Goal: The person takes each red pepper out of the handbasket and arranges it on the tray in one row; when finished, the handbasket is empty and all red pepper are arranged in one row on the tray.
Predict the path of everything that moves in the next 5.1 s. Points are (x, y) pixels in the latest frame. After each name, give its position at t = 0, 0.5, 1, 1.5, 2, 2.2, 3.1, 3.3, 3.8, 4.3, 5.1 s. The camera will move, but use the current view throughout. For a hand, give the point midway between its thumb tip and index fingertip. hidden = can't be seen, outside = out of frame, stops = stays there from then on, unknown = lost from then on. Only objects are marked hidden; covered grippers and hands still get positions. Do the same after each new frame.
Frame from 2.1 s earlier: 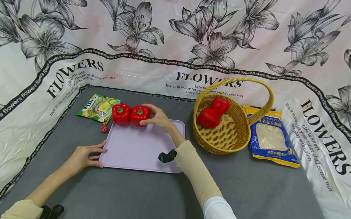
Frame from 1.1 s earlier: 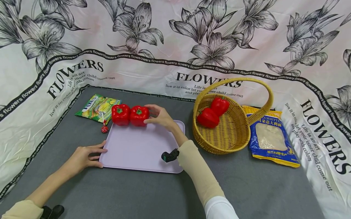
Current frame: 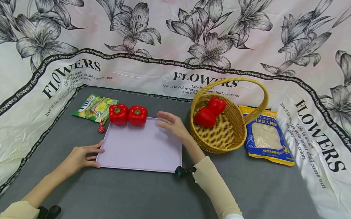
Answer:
red bell pepper: (205, 118) (205, 118) (205, 118) (205, 118) (205, 118) (205, 118) (204, 118) (203, 119) (202, 122) (203, 124) (206, 127)
right hand: (161, 118) (173, 127) (191, 131) (212, 127) (219, 123) (218, 121) (214, 113) (213, 115) (208, 117) (207, 121) (209, 127)

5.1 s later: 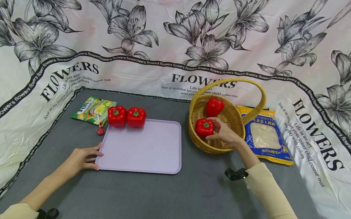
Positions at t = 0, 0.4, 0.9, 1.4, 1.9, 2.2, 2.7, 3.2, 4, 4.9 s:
red bell pepper: (205, 128) (205, 128) (206, 128) (206, 128) (210, 125) (213, 123) (207, 123) (199, 123) (182, 121) (165, 119)
right hand: (208, 128) (206, 125) (206, 125) (207, 124) (211, 121) (213, 118) (208, 118) (200, 118) (182, 116) (165, 114)

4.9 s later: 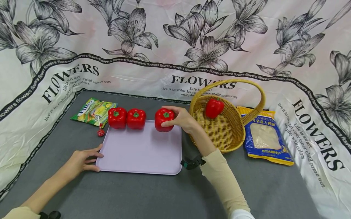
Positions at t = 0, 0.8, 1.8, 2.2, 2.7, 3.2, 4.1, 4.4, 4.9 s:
red bell pepper: (165, 120) (158, 120) (157, 121) stops
right hand: (165, 115) (158, 116) (163, 118) (163, 119) (162, 118) (161, 118) (167, 117) (171, 119) (182, 121)

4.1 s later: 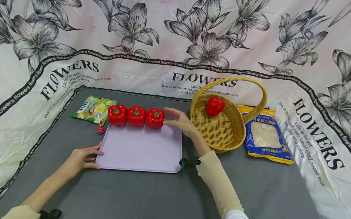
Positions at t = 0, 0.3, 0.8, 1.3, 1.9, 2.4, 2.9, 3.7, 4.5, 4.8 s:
right hand: (167, 115) (172, 117) (183, 119) (198, 119) (214, 110) (227, 107) (228, 108) (223, 103) (221, 104) (218, 106)

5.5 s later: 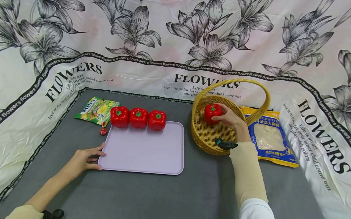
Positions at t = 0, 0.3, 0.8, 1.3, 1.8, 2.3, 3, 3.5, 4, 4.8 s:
red bell pepper: (213, 114) (214, 114) (213, 115) (214, 117) (213, 117) (209, 118) (194, 119) (183, 122) (178, 124) (175, 124)
right hand: (215, 111) (216, 111) (216, 112) (218, 112) (217, 113) (213, 114) (197, 116) (187, 119) (181, 120) (178, 121)

